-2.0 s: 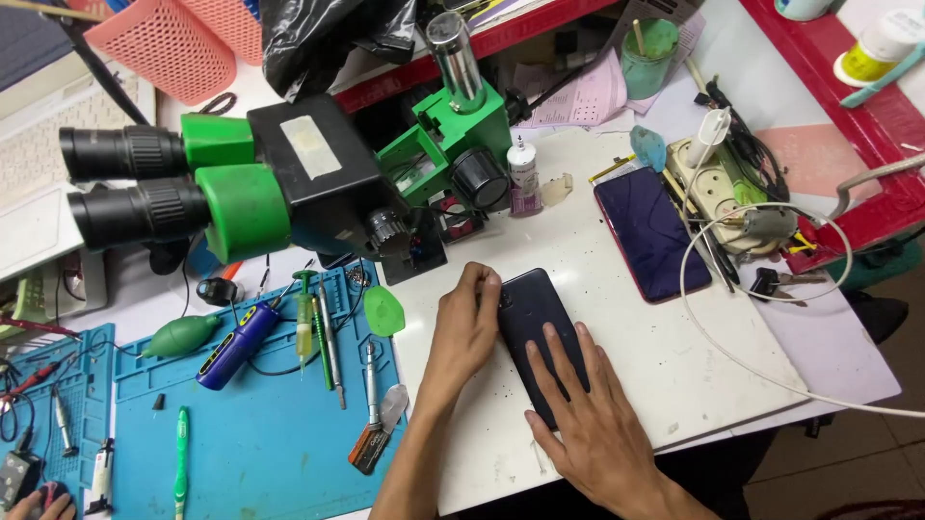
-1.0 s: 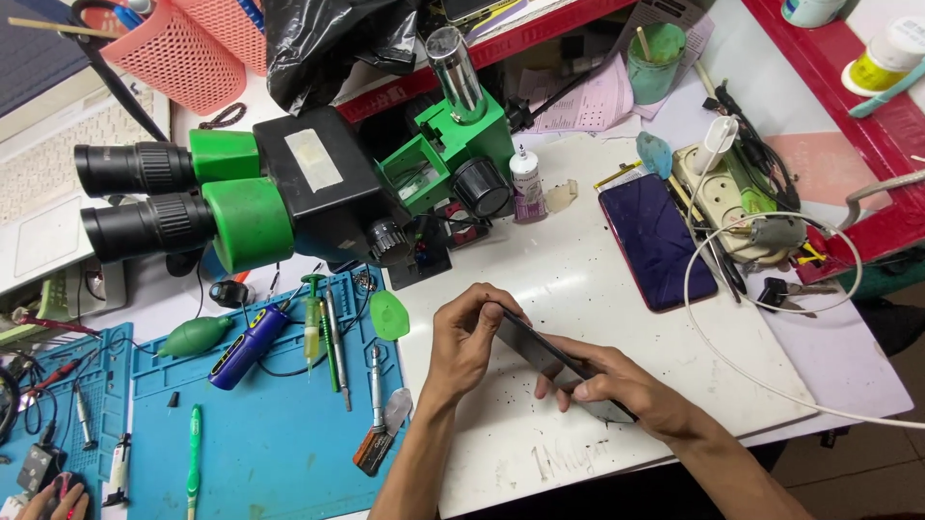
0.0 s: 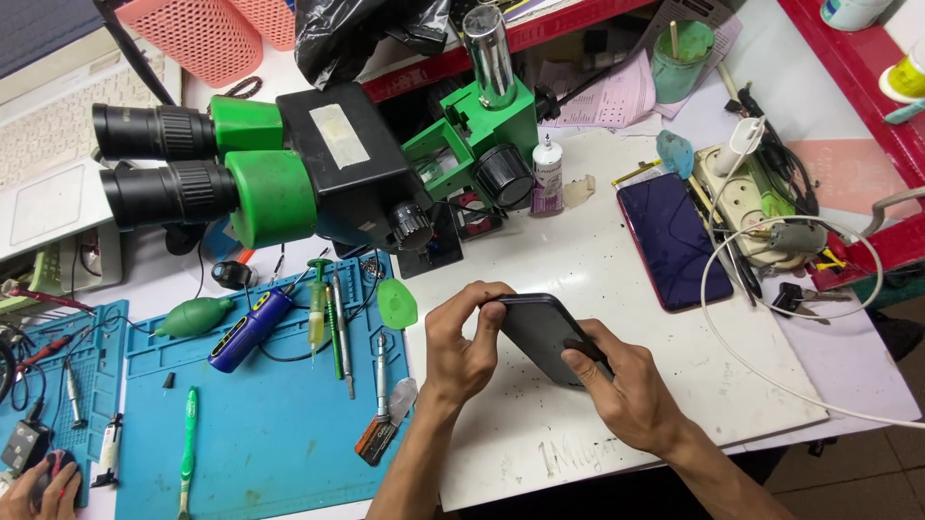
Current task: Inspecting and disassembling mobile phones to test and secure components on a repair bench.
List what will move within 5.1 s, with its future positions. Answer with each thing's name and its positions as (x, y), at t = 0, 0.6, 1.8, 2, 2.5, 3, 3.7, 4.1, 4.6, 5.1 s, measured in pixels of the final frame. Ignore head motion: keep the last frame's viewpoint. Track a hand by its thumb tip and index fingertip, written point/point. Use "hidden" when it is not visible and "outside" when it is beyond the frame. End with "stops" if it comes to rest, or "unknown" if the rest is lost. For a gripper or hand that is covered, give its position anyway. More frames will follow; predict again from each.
black smartphone: (549, 339) (541, 330) (572, 304) (567, 303) (603, 272) (612, 265) (566, 307) (568, 315) stops
left hand: (500, 303)/(511, 298) (501, 332)/(510, 311) (542, 314)/(542, 321) (540, 310)/(541, 313) (534, 309)/(545, 299) (528, 304)/(531, 296) (488, 306)/(496, 297) (495, 310)/(506, 304) (499, 298)/(504, 291) (499, 296)/(507, 290)
right hand: (569, 354)/(564, 348) (541, 334)/(534, 305) (630, 256)/(607, 248) (625, 251)/(605, 243) (695, 230)/(673, 211) (679, 245)/(689, 229) (598, 312)/(600, 291) (580, 320)/(583, 299) (592, 324)/(592, 317) (601, 322)/(595, 313)

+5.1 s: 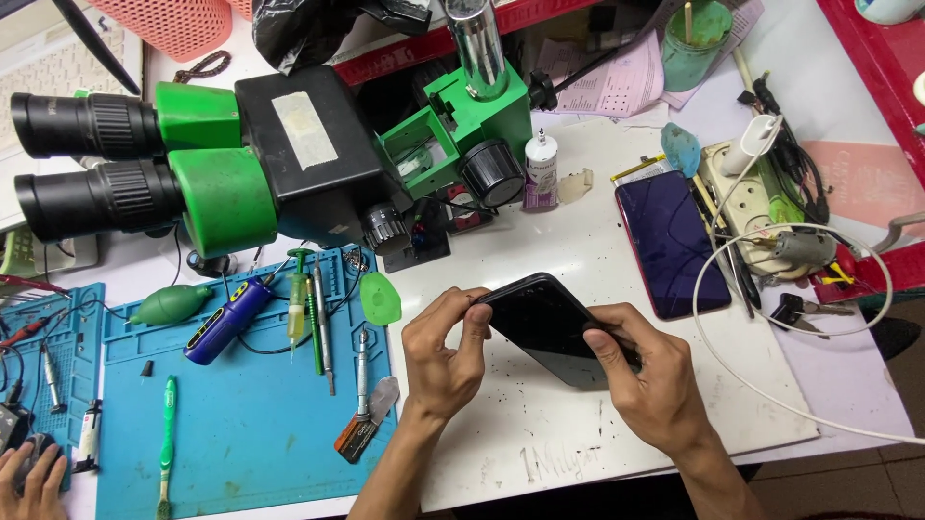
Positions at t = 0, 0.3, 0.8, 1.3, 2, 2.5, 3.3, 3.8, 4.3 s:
black smartphone: (554, 329) (547, 322) (571, 311) (566, 302) (554, 391) (539, 352) (555, 306) stops
left hand: (483, 306)/(492, 297) (495, 301)/(495, 331) (534, 322)/(527, 333) (482, 290)/(486, 294) (513, 294)/(522, 301) (492, 272)/(509, 286) (529, 334)/(502, 239) (528, 350)/(512, 248) (519, 305)/(522, 256)
right hand: (591, 334)/(586, 322) (579, 326)/(576, 321) (595, 318)/(593, 305) (580, 332)/(566, 324) (553, 392)/(528, 356) (543, 357)/(517, 349) (562, 308)/(534, 281) (564, 310)/(546, 296) (562, 315)/(542, 286)

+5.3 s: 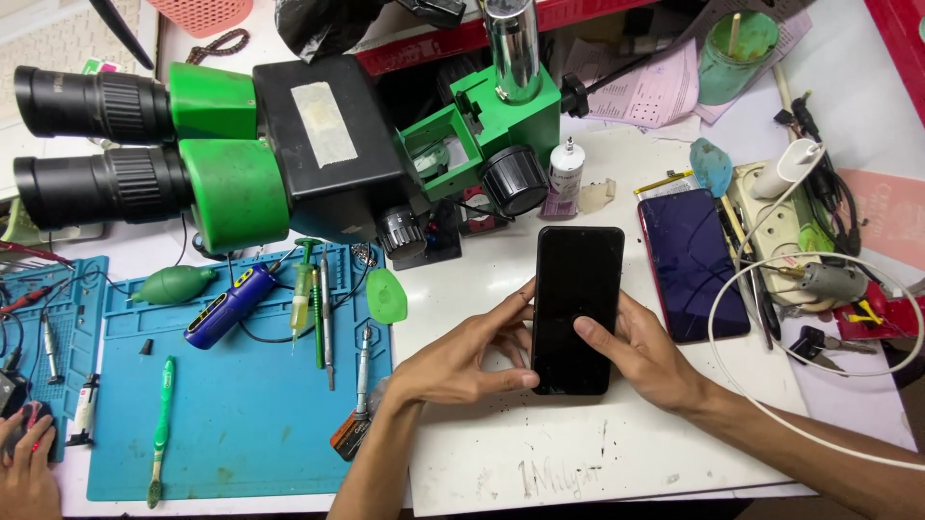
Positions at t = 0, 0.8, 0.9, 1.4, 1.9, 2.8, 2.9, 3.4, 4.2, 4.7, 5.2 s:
black smartphone: (575, 309) (568, 312) (576, 305) (567, 315) (564, 325) (570, 317) (573, 308) (569, 316) (581, 306) (564, 329) (576, 310)
left hand: (535, 386)/(544, 279) (532, 320)/(549, 309) (548, 348)/(562, 284) (536, 345)/(548, 324) (526, 313)/(528, 343) (532, 316)/(542, 271) (536, 325)/(538, 258) (524, 308)/(533, 261) (536, 338)/(539, 259) (520, 298)/(530, 309) (545, 390)/(557, 291)
right hand: (583, 322)/(563, 293) (574, 327)/(555, 297) (583, 320)/(565, 288) (575, 331)/(554, 296) (571, 344)/(553, 313) (570, 337)/(551, 292) (576, 322)/(556, 276) (570, 336)/(550, 287) (587, 319)/(567, 280) (568, 347)/(548, 311) (582, 325)/(561, 287)

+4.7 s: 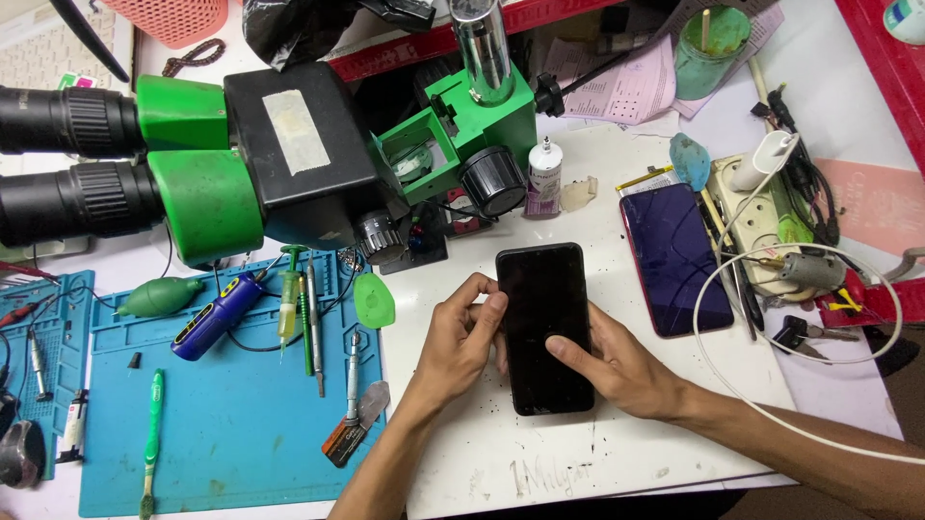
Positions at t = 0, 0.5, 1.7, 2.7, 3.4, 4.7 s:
black smartphone: (546, 328) (558, 308) (535, 340) (538, 336) (529, 349) (494, 345)
left hand: (501, 298)/(512, 309) (528, 389)/(538, 290) (480, 290)/(502, 313) (490, 292)/(513, 299) (467, 280)/(486, 345) (246, 325)/(214, 313)
right hand: (551, 345)/(531, 310) (564, 323)/(543, 286) (546, 357)/(520, 322) (548, 353)/(523, 313) (543, 362)/(516, 321) (509, 383)/(479, 322)

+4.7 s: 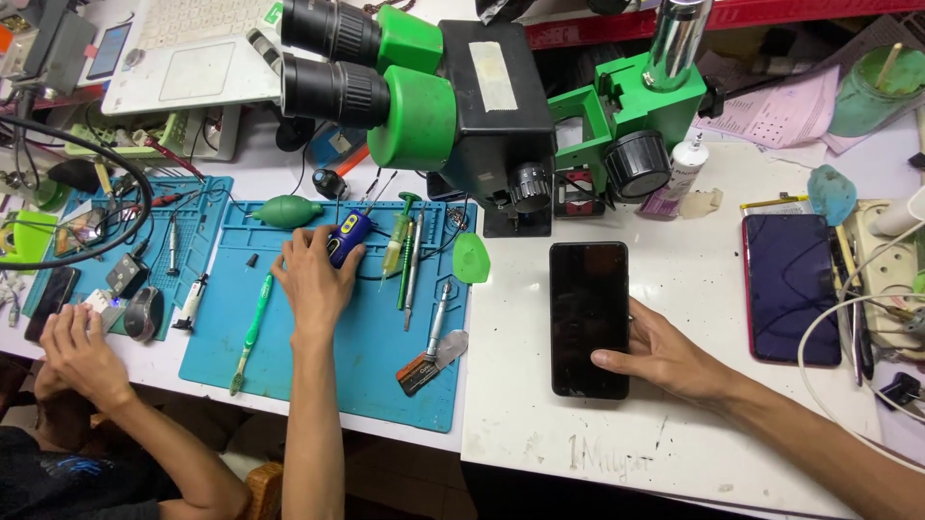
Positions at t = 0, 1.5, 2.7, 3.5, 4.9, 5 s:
black smartphone: (590, 319) (686, 295) (676, 304) (678, 307) (683, 295) (682, 295)
blue rotary tool with metal shaft: (341, 243) (568, 273) (547, 294) (549, 293) (548, 281) (547, 282)
left hand: (360, 250)/(337, 232) (566, 279)/(561, 284) (540, 319)/(551, 312) (549, 327)/(558, 315) (541, 305)/(542, 303) (542, 304)/(542, 302)
right hand: (598, 357)/(579, 296) (665, 313)/(663, 283) (666, 307)/(654, 291) (673, 303)/(664, 301) (664, 315)/(657, 297) (663, 313)/(656, 297)

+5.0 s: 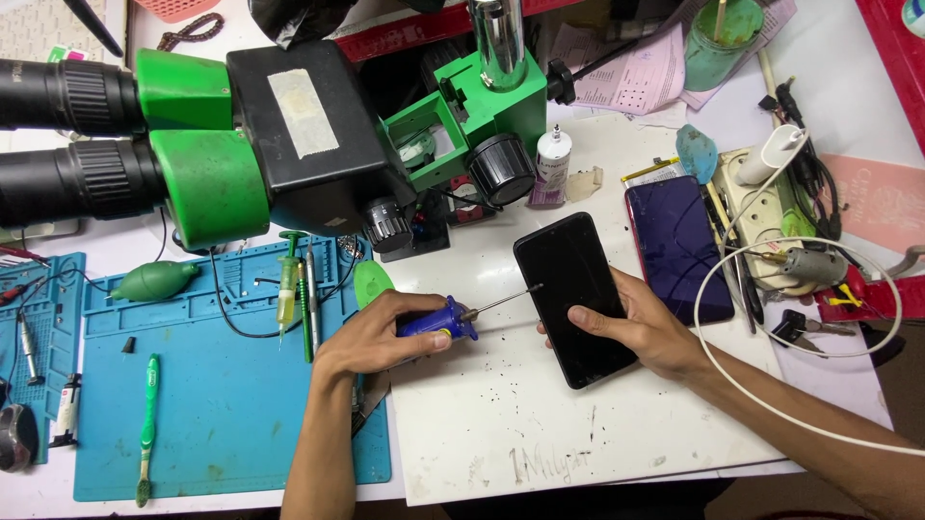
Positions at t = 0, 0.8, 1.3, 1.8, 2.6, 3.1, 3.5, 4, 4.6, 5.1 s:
black smartphone: (575, 299) (576, 303) (576, 305) (575, 307) (577, 306) (571, 324) (569, 329) (566, 332) stops
blue rotary tool with metal shaft: (432, 325) (431, 320) (431, 315) (428, 311) (430, 313) (475, 356) (469, 346) (459, 334) (449, 326) (446, 326)
left hand: (445, 336)/(448, 328) (442, 335)/(454, 317) (441, 326)/(445, 321) (440, 320)/(435, 324) (447, 325)/(445, 321) (501, 373)/(492, 362) (496, 362)/(481, 356) (483, 354)/(481, 340) (472, 342)/(472, 329) (469, 342)/(469, 331)
right hand: (561, 323)/(553, 306) (568, 319)/(563, 310) (558, 325)/(564, 318) (567, 319)/(563, 313) (566, 328)/(546, 286) (573, 373)/(532, 306) (574, 380)/(530, 328) (574, 389)/(539, 348) (577, 392)/(535, 351) (571, 389)/(530, 346)

